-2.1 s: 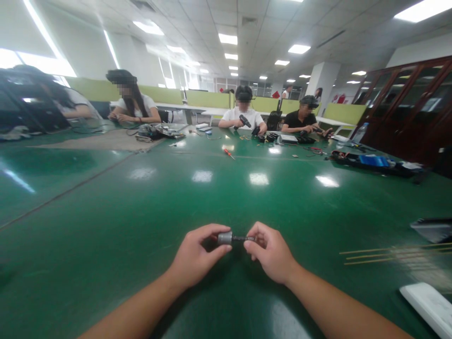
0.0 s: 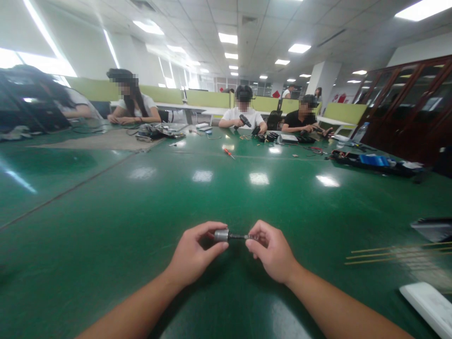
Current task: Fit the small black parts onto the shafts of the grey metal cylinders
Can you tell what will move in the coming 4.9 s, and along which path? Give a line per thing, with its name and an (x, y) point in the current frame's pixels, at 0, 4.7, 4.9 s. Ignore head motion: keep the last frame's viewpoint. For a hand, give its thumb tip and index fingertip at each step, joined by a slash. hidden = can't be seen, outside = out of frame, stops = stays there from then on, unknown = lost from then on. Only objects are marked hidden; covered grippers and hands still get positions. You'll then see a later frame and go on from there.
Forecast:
grey metal cylinder with black shaft: hidden (133, 263) (198, 247)
left hand: (227, 244)/(227, 229) (150, 275)/(147, 247) (206, 261)/(206, 235)
right hand: (247, 242)/(251, 243) (234, 279)/(228, 268) (239, 258)/(236, 247)

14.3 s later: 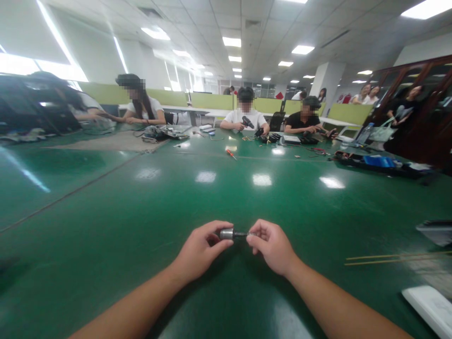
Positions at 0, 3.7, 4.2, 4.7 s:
right hand: (247, 238)/(252, 239) (231, 289)/(224, 278) (231, 291)/(224, 278) (232, 284)/(228, 270)

